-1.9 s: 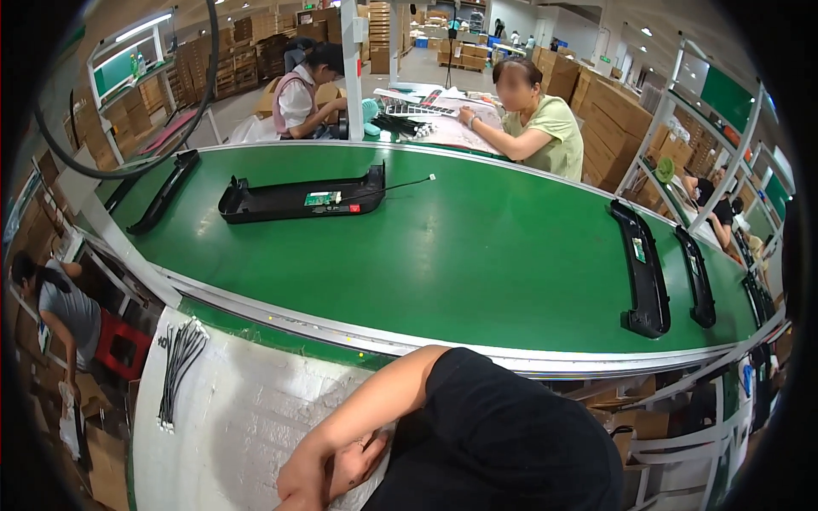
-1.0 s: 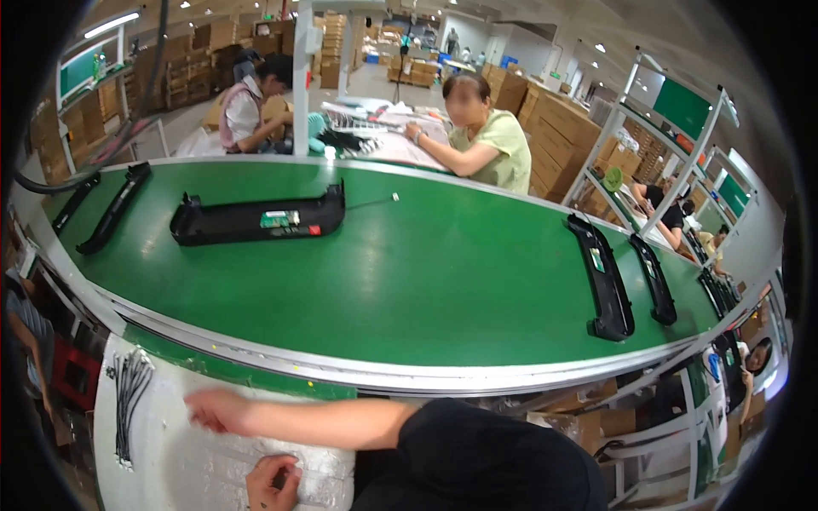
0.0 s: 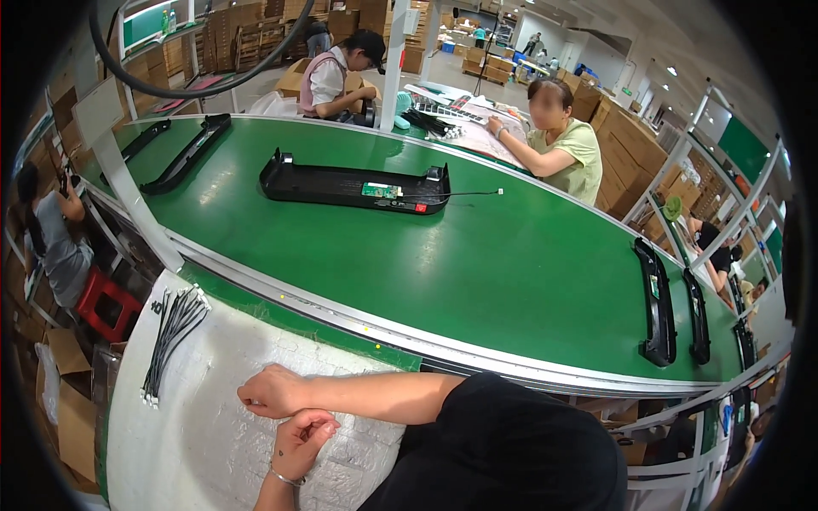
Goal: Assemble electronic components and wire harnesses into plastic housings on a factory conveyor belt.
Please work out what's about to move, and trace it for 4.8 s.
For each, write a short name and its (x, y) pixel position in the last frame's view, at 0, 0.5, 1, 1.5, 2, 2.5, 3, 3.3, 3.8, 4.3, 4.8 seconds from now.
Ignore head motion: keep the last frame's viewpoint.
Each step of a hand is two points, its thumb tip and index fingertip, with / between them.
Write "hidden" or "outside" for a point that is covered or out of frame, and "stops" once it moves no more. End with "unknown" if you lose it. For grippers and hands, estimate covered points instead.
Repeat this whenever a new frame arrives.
black plastic housing with circuit board: hidden hidden hidden hidden (196, 224) (196, 224) (196, 224) (234, 188) (249, 192) (218, 442) (274, 504)
black cable with white connectors: hidden hidden hidden (156, 392) (224, 419) (259, 433) (251, 436) hidden hidden hidden (309, 339)
left hand: (331, 428)/(332, 419) (331, 425)/(332, 419) (354, 423)/(355, 416) (355, 420)/(356, 411) (178, 394)/(199, 378) (215, 398)/(230, 387) (266, 408)/(274, 395) (301, 409)/(300, 400) (293, 404)/(295, 401) (261, 499)/(235, 494) (326, 499)/(317, 502)
right hand: (254, 405)/(255, 401) (257, 406)/(258, 401) (210, 367)/(207, 366) (163, 377)/(159, 377) (277, 446)/(261, 450) (340, 452)/(326, 456) (208, 389)/(212, 389) (207, 242)/(212, 238) (218, 233)/(223, 229) (405, 400)/(406, 391) (291, 386)/(253, 384)

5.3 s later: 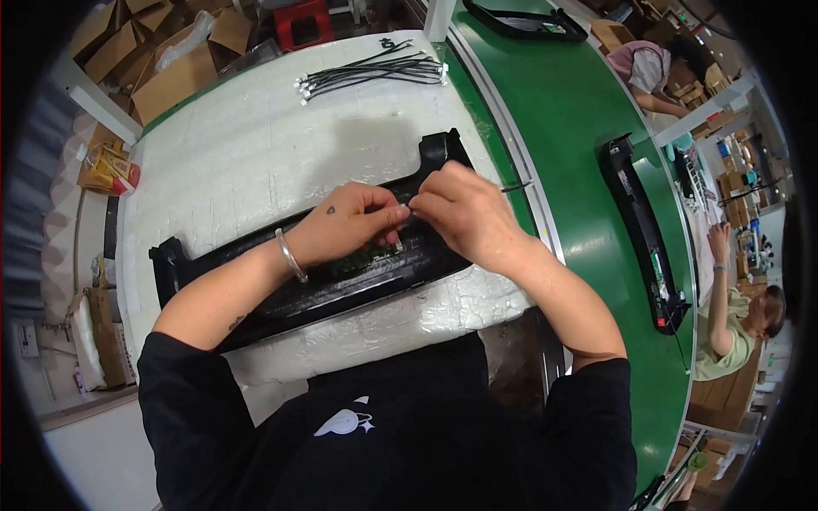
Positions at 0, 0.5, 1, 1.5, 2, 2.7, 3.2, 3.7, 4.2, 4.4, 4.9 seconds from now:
black plastic housing with circuit board: (320, 271) (314, 269) (325, 255) (441, 223) (641, 202) (661, 275) stops
black plastic housing with circuit board: (524, 23) (524, 23) (524, 23) (524, 23) (524, 23) (568, 46) (705, 107) stops
black cable with white connectors: (470, 198) (473, 192) (496, 195) (621, 254) (696, 302) (709, 365) stops
black cable with white connectors: hidden hidden hidden hidden hidden hidden hidden hidden (351, 88) (455, 75) (443, 152)
left hand: (405, 211)/(397, 235) (371, 271)/(380, 210) (362, 272)/(377, 215) (373, 257)/(410, 196) (444, 189)/(451, 167) (428, 174)/(432, 166) (433, 171)/(440, 164) (389, 120)/(392, 109) (273, 73)/(274, 73) (295, 60)/(307, 66) (363, 112)/(365, 122)
right hand: (430, 212)/(425, 200) (427, 241)/(425, 236) (415, 251)/(420, 248) (479, 305)/(478, 290) (628, 232)/(642, 222) (511, 66)/(511, 69) (555, 112)/(563, 97) (390, 105)/(391, 96) (336, 92)/(336, 86) (388, 71)/(381, 60) (400, 133)/(400, 133)

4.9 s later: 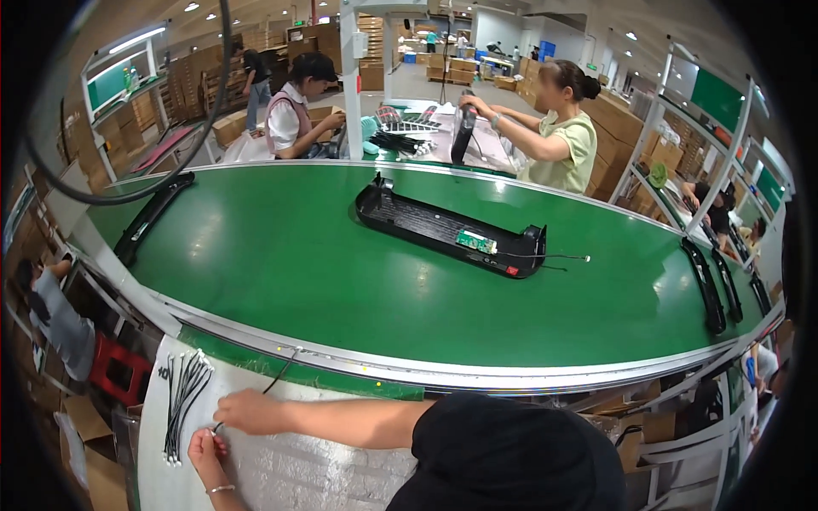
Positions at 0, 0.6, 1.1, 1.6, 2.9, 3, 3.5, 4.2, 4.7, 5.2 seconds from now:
black plastic housing with circuit board: (307, 127) (307, 127) (307, 127) (307, 127) (307, 127) (307, 127) (307, 127) (239, 248) (253, 269) (288, 443)
black cable with white connectors: (259, 393) (260, 400) (260, 399) (260, 400) (259, 401) (259, 401) (266, 408) (229, 247) (263, 264) (274, 296)
left hand: (204, 429)/(212, 432) (211, 439)/(212, 437) (217, 437)/(214, 433) (214, 435)/(217, 437) (212, 434)/(222, 443) (214, 436)/(220, 442) (222, 439)/(219, 442) (226, 429)/(227, 434) (217, 425)/(219, 429) outside/(295, 471)
right hand: (230, 422)/(230, 420) (232, 434)/(229, 431) (234, 432)/(227, 428) (233, 433)/(229, 431) (231, 437)/(232, 436) (230, 437)/(231, 436) (237, 437)/(235, 435) (206, 250)/(218, 245) (225, 266)/(234, 263) (356, 458)/(349, 452)

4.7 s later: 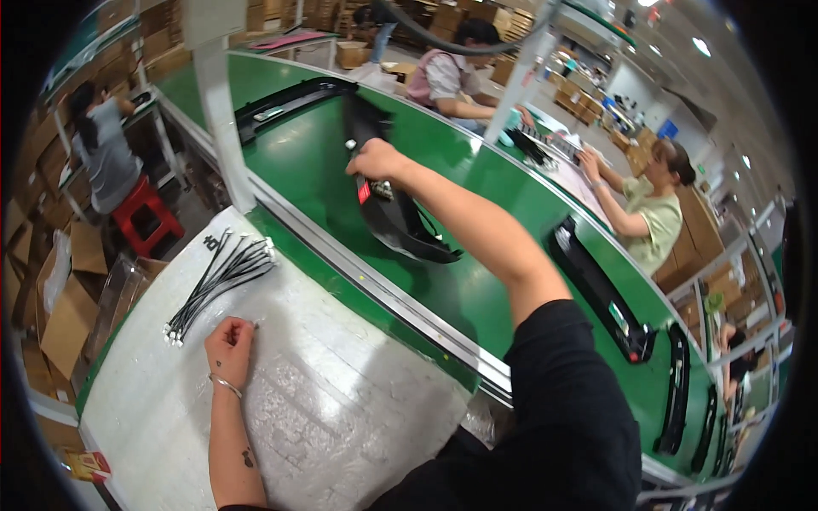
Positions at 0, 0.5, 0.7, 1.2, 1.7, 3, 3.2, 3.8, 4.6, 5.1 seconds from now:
black plastic housing with circuit board: (390, 192) (352, 387) (315, 484) (312, 434) (312, 434) (309, 465) (314, 460) (328, 446) (393, 427) (475, 213)
black cable with white connectors: (390, 192) (416, 257) (427, 286) (455, 360) (452, 376) (429, 361) (428, 374) (426, 369) (441, 370) (568, 282)
left hand: (250, 327)/(249, 332) outside/(474, 443) (513, 403)/(535, 331) (353, 362)/(363, 369) (341, 395)/(340, 403) (346, 446)/(341, 413) unknown
right hand: (350, 172)/(357, 174) (398, 426)/(395, 417) (369, 437)/(366, 422) (372, 346)/(364, 336) (363, 397)/(366, 391) (390, 397)/(381, 396) (385, 408)/(374, 408) (373, 416)/(370, 412) (390, 446)/(397, 437) (489, 256)/(503, 251)

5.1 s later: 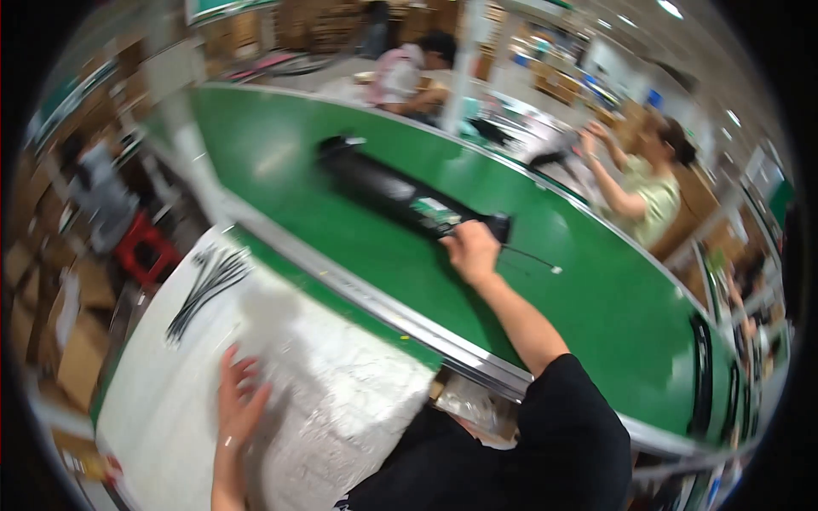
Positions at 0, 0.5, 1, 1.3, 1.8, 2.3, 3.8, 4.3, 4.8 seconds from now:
black plastic housing with circuit board: (409, 195) (491, 187) stops
black cable with white connectors: (509, 248) (566, 238) stops
black cable with white connectors: hidden hidden (182, 311) (273, 312) (297, 308) (285, 320) (285, 333) (280, 331) (287, 332)
left hand: (267, 387)/(234, 342) (277, 342)/(270, 331) (268, 335)/(270, 325) (214, 329)/(236, 323) (223, 330)/(232, 336) (215, 341)/(224, 351) (212, 348)/(220, 361) (210, 346)/(215, 361) (217, 350)/(222, 356)
right hand: (446, 237)/(458, 230) (213, 307)/(207, 303) (174, 316)/(172, 313) (230, 314)/(229, 311) (250, 332)/(245, 334) (236, 348)/(235, 342) (238, 357)/(235, 353) stops

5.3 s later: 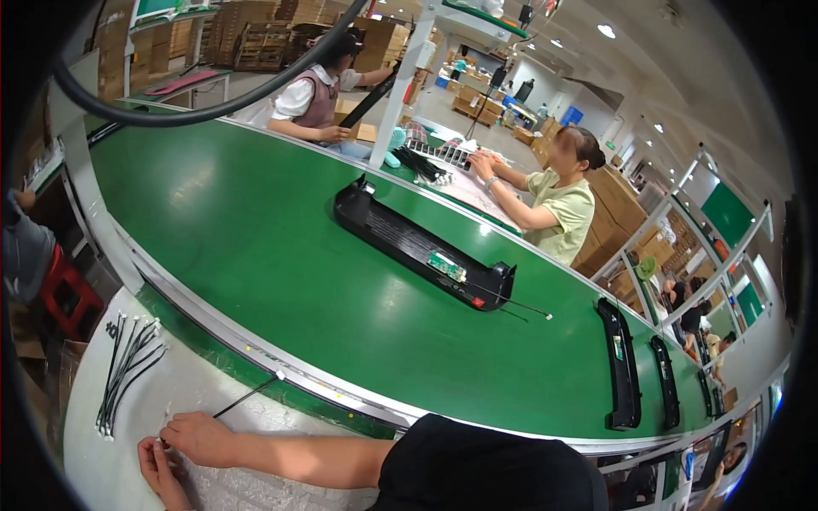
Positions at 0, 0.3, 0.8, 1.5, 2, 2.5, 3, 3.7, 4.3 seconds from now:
black cable with white connectors: (221, 411) (217, 414) (215, 411) (214, 414) (215, 405) (213, 469) (220, 495) (516, 396) (245, 374)
left hand: (153, 442)/(156, 443) (152, 443)/(157, 451) (149, 443)/(152, 449) (157, 444)/(159, 448) (156, 440)/(140, 428) (108, 445)/(86, 419) unknown
right hand: (177, 447)/(172, 440) (177, 451)/(176, 447) (178, 447)/(176, 443) (175, 449)/(173, 445) (173, 437)/(167, 426) (164, 500)/(116, 449) outside/(117, 503) (420, 359)/(612, 305) (215, 421)/(216, 414)

